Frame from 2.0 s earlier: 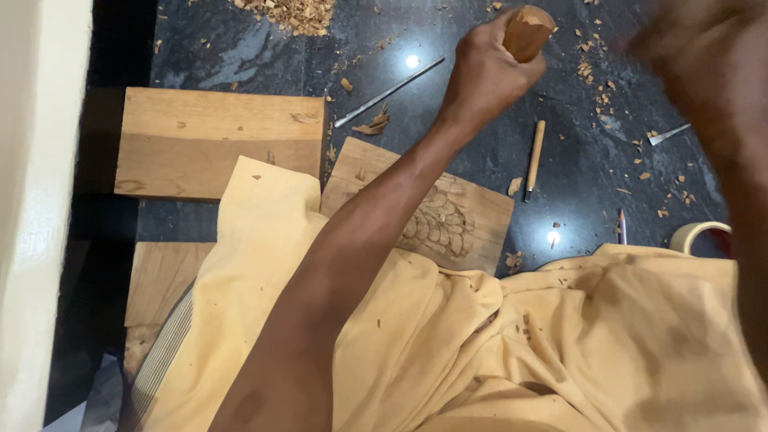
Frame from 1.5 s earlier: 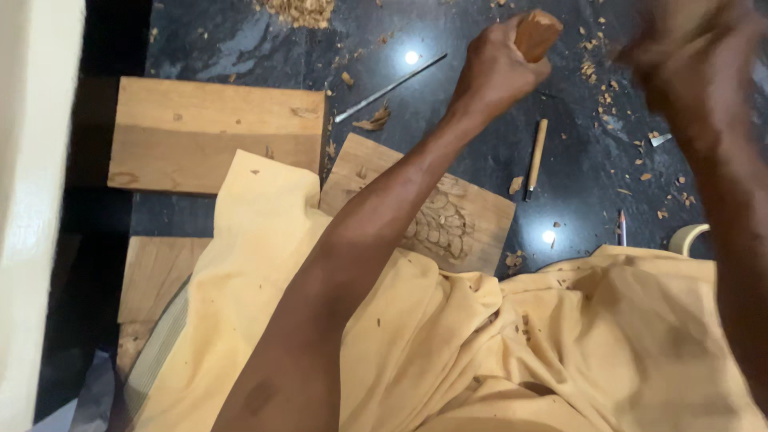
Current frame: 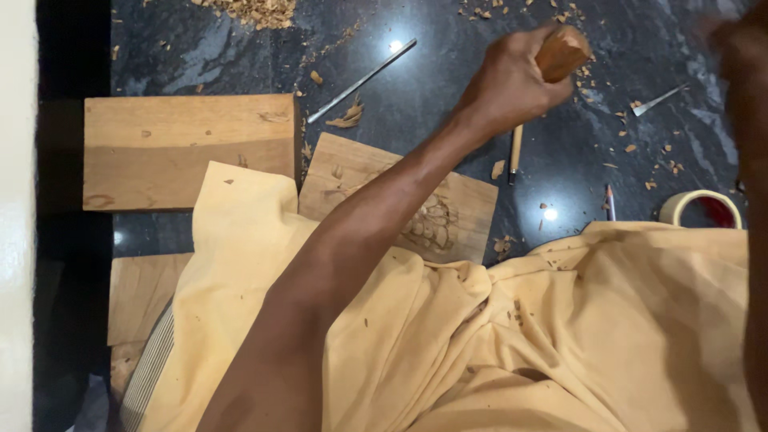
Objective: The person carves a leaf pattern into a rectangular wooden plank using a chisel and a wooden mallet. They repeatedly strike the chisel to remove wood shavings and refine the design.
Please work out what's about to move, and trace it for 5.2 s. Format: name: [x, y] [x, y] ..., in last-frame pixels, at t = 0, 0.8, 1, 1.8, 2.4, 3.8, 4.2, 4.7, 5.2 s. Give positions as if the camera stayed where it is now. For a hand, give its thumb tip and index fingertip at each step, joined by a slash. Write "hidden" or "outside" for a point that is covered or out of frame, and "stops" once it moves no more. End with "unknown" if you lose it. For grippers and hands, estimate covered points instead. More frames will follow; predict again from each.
wooden-handled chisel: [528, 90] [535, 102] [529, 115] [520, 72] [549, 101] [566, 138] [562, 153] [548, 146] [549, 152]
wooden block mallet: hidden [744, 47] [712, 68] [742, 114] hidden outside [759, 141] [766, 173] [755, 138]
left hand: [567, 81]/[571, 39] [568, 108]/[582, 73] [562, 123]/[577, 88] [596, 61]/[568, 49] [599, 97]/[605, 61] [661, 147]/[635, 78] [648, 155]/[628, 121] [620, 140]/[602, 114] [612, 143]/[612, 119]
right hand: [647, 78]/[699, 44] [643, 119]/[700, 74] [634, 155]/[710, 86] [645, 187]/[704, 165] [725, 148]/[744, 155] [681, 196]/[737, 180] [674, 179]/[711, 175] [706, 181]/[718, 192] [678, 199]/[711, 200]

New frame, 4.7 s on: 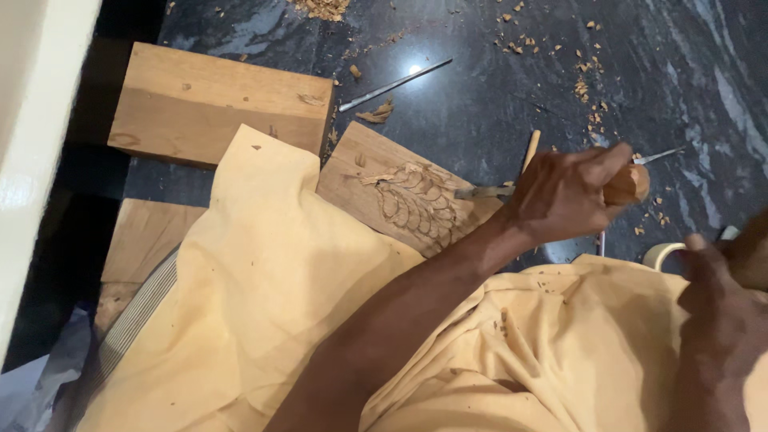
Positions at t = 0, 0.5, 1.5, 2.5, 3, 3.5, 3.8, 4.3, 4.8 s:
wooden-handled chisel: [562, 188] [561, 194] [556, 189] [594, 221] [568, 187] [565, 182] [560, 183] [560, 192] [575, 199]
wooden block mallet: [749, 252] [747, 219] [699, 215] [743, 204] [724, 205] [750, 212] [705, 177] outside outside
left hand: [629, 196]/[619, 170] [620, 198]/[626, 176] [612, 209]/[630, 182] [700, 238]/[681, 223] [624, 188]/[628, 167] [616, 184]/[629, 144] [612, 187]/[623, 157] [647, 186]/[619, 182] [635, 204]/[638, 179]
right hand: [695, 249]/[703, 261] [671, 261]/[699, 268] [624, 268]/[656, 265] [645, 255]/[671, 237] [631, 247]/[665, 241] [711, 243]/[714, 250] [685, 234]/[708, 236] [685, 234]/[713, 248] [718, 281]/[742, 301]

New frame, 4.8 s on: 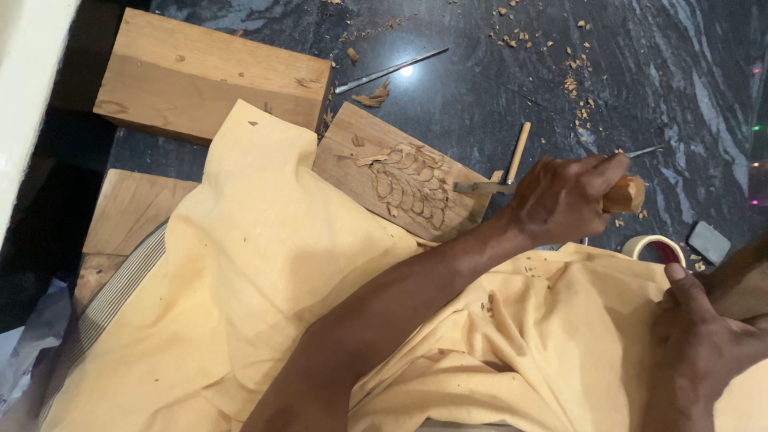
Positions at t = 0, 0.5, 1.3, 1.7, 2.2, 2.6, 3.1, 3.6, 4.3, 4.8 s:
wooden-handled chisel: [557, 191] [553, 188] [544, 195] [538, 202] [604, 220] [578, 224] [560, 202] [555, 185] [551, 180] [553, 178]
wooden block mallet: [742, 282] [733, 238] [669, 215] [697, 234] [746, 237] [734, 237] [719, 231] [714, 226] [725, 187] [732, 250]
left hand: [610, 197]/[615, 172] [606, 194]/[616, 168] [593, 200]/[614, 168] [597, 211]/[594, 194] [693, 238]/[694, 190] [639, 237]/[643, 216] [612, 208]/[618, 182] [626, 185]/[611, 164] [602, 184]/[611, 157] [601, 185]/[611, 161]
right hand: [678, 269]/[698, 286] [702, 263]/[703, 267] [622, 263]/[676, 250] [606, 270]/[675, 262] [645, 266]/[678, 264] [641, 263]/[673, 259] [630, 258]/[654, 261] [623, 260]/[647, 259] [683, 254]/[702, 242] [684, 245]/[679, 254]

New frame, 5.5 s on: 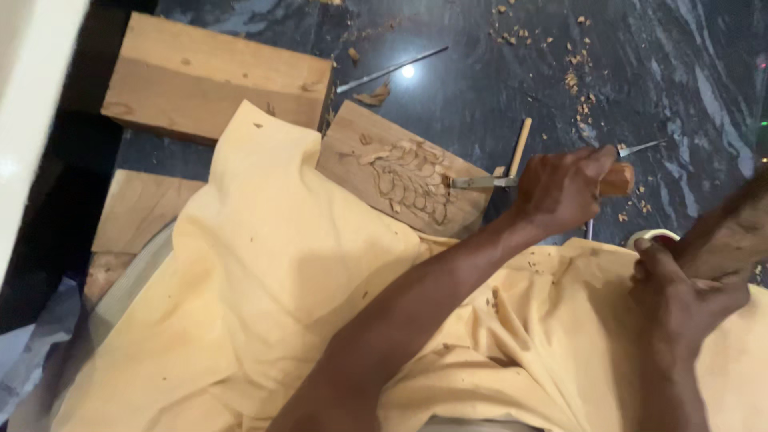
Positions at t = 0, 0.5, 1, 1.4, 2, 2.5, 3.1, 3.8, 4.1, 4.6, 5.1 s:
wooden-handled chisel: [550, 181] [592, 191] [558, 178] [555, 172] [541, 170] [544, 171] [542, 146] [521, 104] [478, 75] [490, 96] [488, 40]
wooden block mallet: [730, 235] [720, 208] [706, 204] [708, 182] [660, 177] [659, 179] [699, 159] [683, 58] [712, 69] [643, 34] [672, 79]
left hand: [596, 189]/[606, 167] [661, 207]/[649, 181] [606, 182]/[608, 160] [597, 175]/[602, 149] [590, 165]/[599, 137] [586, 171]/[598, 137] [580, 139]/[583, 116] [563, 81]/[538, 50] [517, 50]/[505, 38] [528, 78]/[517, 62] [531, 19]/[521, 17]
right hand: [634, 252]/[651, 249] [626, 252]/[661, 243] [620, 254]/[659, 246] [655, 232]/[684, 225] [635, 233]/[664, 219] [615, 227]/[637, 217] [612, 207]/[648, 202] [638, 136]/[661, 157] [642, 146]/[662, 167] [593, 75]/[632, 28] [613, 159]/[666, 108]

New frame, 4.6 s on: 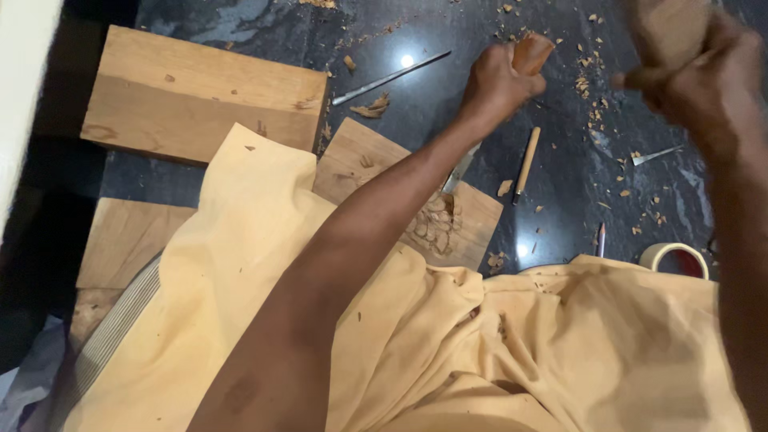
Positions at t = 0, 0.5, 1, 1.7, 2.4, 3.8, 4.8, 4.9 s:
wooden-handled chisel: [499, 102] [496, 48] [432, 152] [457, 181] [398, 165] [468, 154] [491, 187] [498, 186]
wooden block mallet: [670, 34] [705, 84] [740, 238] outside [725, 238] [751, 250] [607, 188] [615, 167]
left hand: [540, 82]/[528, 64] [543, 24]/[532, 21] [460, 120]/[463, 102] [495, 161]/[502, 152] [402, 129]/[393, 113] [504, 100]/[503, 101] [537, 183]/[534, 166] [540, 189]/[537, 178]
right hand: [613, 80]/[657, 26] [637, 172]/[698, 116] [642, 293]/[677, 286] [692, 312]/[764, 312] [621, 303]/[692, 291] [640, 303]/[704, 288] [685, 241]/[740, 222] [667, 251]/[737, 227]

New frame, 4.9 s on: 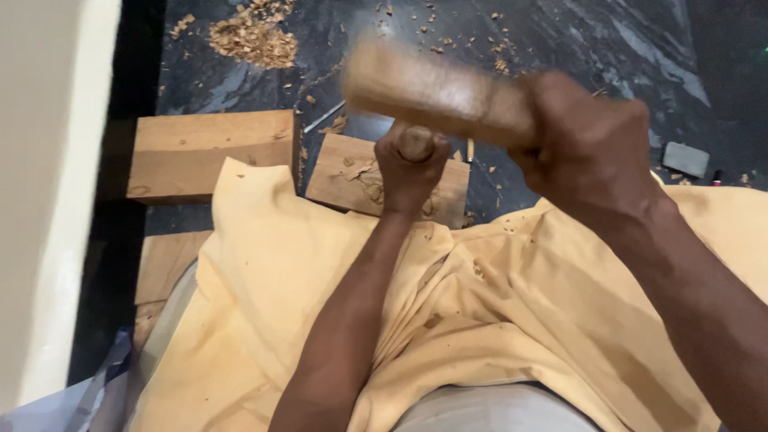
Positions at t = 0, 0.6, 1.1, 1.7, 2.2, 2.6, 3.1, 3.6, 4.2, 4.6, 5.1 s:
wooden-handled chisel: [415, 148] [361, 140] [341, 94] [387, 98] [372, 114] [380, 116] [382, 115] [382, 113] [382, 117] [394, 115] [371, 121]
wooden block mallet: [442, 94] [504, 147] [475, 134] [528, 128] [526, 132] [524, 133] [523, 133] [521, 135] [521, 135] outside [424, 85]
left hand: [447, 140]/[439, 132] [345, 90]/[351, 100] [352, 51]/[343, 46] [388, 52]/[394, 64] [374, 70]/[375, 70] [392, 75]/[390, 78] [394, 74]/[393, 78] [399, 71]/[397, 75] [401, 78]/[398, 81] [417, 103]/[415, 97] [378, 95]/[372, 87]
right hand: [511, 139]/[525, 100] [479, 201]/[494, 188] [456, 188]/[475, 169] [498, 177]/[512, 164] [498, 182]/[515, 169] [498, 185]/[513, 172] [496, 186]/[512, 173] [495, 186]/[510, 173] [497, 190]/[515, 174] [547, 66]/[559, 50] [490, 113]/[496, 92]

